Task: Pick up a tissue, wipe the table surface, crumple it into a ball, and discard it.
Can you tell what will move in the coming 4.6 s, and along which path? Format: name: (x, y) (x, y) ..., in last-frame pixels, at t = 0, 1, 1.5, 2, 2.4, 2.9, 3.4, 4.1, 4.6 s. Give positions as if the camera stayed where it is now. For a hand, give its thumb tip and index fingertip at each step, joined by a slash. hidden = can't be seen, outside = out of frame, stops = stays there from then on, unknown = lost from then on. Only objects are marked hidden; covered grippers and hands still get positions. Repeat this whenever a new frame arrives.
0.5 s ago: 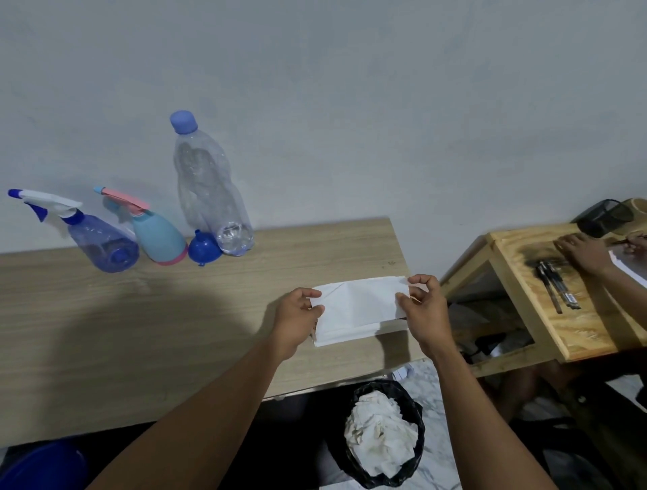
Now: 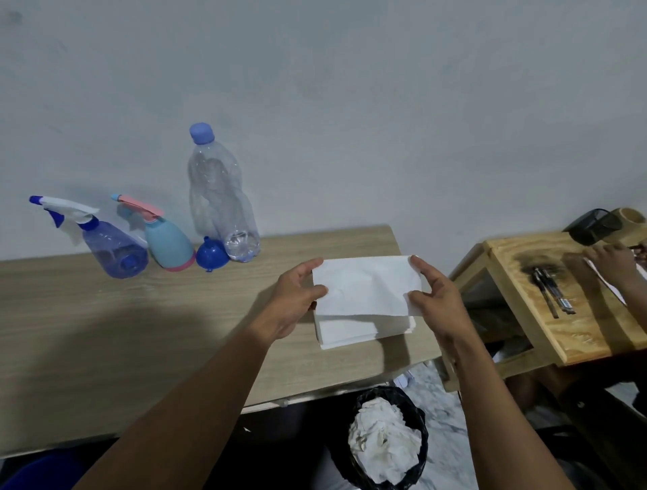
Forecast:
white tissue sheet: (366, 286) (142, 331) (33, 319) (49, 353) (52, 352) (61, 351) (92, 336) (229, 312) (263, 360)
left hand: (326, 292)/(322, 262) (94, 324)/(95, 303) outside (10, 372)/(2, 333) (33, 347)/(37, 322) (41, 343)/(44, 319) (76, 329)/(72, 306) (216, 305)/(209, 281) (250, 353)/(243, 324)
right hand: (411, 294)/(411, 259) (189, 337)/(186, 290) (86, 328)/(93, 275) (88, 359)/(105, 319) (56, 339)/(72, 309) (65, 341)/(85, 309) (97, 325)/(114, 295) (235, 305)/(249, 280) (269, 354)/(287, 324)

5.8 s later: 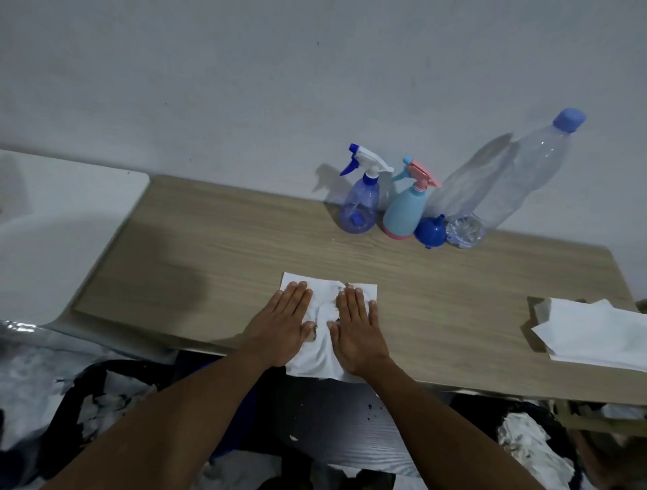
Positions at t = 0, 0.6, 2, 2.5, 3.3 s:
white tissue sheet: (326, 325) (328, 338) (463, 355) (590, 425) (600, 483)
left hand: (309, 322)/(300, 298) (322, 365)/(317, 299) (445, 348)/(454, 347) (580, 439)/(589, 409) outside/(573, 450)
right hand: (333, 320)/(344, 292) (336, 360)/(340, 302) (474, 361)/(475, 361) (614, 430)/(605, 423) outside/(629, 485)

